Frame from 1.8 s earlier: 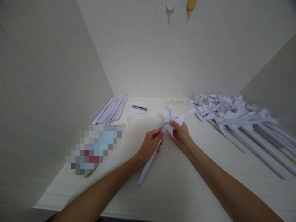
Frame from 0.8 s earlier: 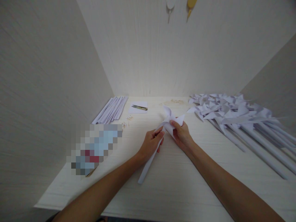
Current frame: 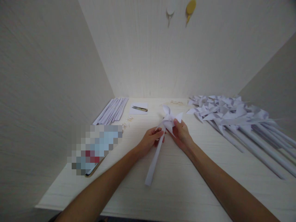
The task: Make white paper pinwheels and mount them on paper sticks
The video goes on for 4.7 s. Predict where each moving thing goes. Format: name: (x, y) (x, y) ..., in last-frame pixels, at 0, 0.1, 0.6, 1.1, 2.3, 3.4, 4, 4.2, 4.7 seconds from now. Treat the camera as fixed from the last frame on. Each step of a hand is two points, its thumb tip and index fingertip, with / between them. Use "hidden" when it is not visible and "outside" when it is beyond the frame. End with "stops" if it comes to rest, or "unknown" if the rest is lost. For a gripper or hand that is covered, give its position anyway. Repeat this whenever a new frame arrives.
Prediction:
white paper pinwheel on a stick: (166, 123) (162, 121) (144, 115) (147, 112) (216, 124) (211, 125) stops
left hand: (166, 131)/(164, 135) (163, 129)/(163, 132) (153, 122)/(151, 124) (155, 122)/(151, 121) (158, 128)/(154, 123) stops
right hand: (173, 119)/(173, 119) (175, 118)/(175, 119) (158, 134)/(164, 132) (163, 135)/(167, 133) (238, 150)/(236, 149) (239, 150)/(238, 147) (238, 150)/(238, 147) (239, 148)/(241, 146) (201, 136)/(198, 137)

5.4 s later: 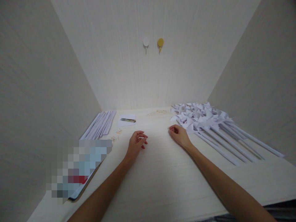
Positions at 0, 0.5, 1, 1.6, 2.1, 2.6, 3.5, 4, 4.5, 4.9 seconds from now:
yellow utility knife: (129, 120) (129, 120) (129, 120) (129, 120) (129, 120) (131, 121) (128, 122) (138, 118) (144, 118) (144, 119)
left hand: (147, 138)/(143, 134) (147, 138)/(143, 134) (147, 138)/(143, 134) (147, 138)/(144, 133) (147, 140)/(147, 137) (130, 120)/(131, 121) (128, 124)/(126, 125) (138, 120)/(136, 120) (144, 119)/(143, 120) (145, 120)/(143, 120)
right hand: (170, 131)/(169, 130) (171, 131)/(171, 130) (170, 132)/(169, 132) (157, 130)/(157, 133) (147, 131)/(148, 135) stops

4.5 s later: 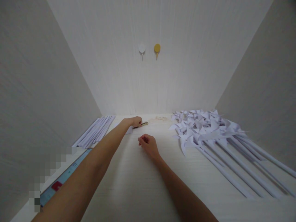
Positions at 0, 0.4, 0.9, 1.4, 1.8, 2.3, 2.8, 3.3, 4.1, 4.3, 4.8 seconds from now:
white paper square: (129, 131) (129, 131) (129, 131) (129, 131) (129, 131) (129, 131) (129, 131) (129, 131) (122, 127) (123, 127) (128, 124)
left hand: (141, 127)/(140, 127) (141, 127)/(140, 127) (142, 127)/(142, 126) (142, 124)/(141, 122) (128, 126)/(128, 127) (132, 132)/(129, 133) (130, 131)/(129, 133) (128, 131)/(129, 131) (126, 131)/(128, 132) (126, 130)/(128, 132) (120, 123)/(114, 126)
right hand: (139, 139)/(139, 142) (139, 139)/(139, 143) (139, 139)/(139, 143) (139, 139)/(139, 142) (139, 139)/(139, 143) (138, 139)/(139, 143) (138, 140)/(139, 144) (138, 140)/(138, 145) (137, 140)/(138, 145) (137, 140)/(138, 145) (147, 135)/(148, 134)

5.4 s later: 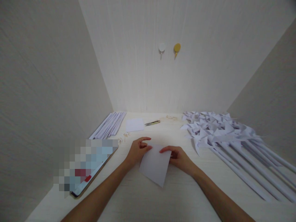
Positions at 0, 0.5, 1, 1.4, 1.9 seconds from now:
white paper square: (155, 165) (156, 145) (155, 138) (158, 138) (158, 138)
left hand: (153, 147)/(151, 140) (147, 144)/(150, 137) (148, 141)/(149, 142) stops
right hand: (163, 161)/(160, 153) (169, 149)/(164, 145) (169, 145)/(169, 140) (171, 141)/(169, 144) (172, 141)/(171, 144)

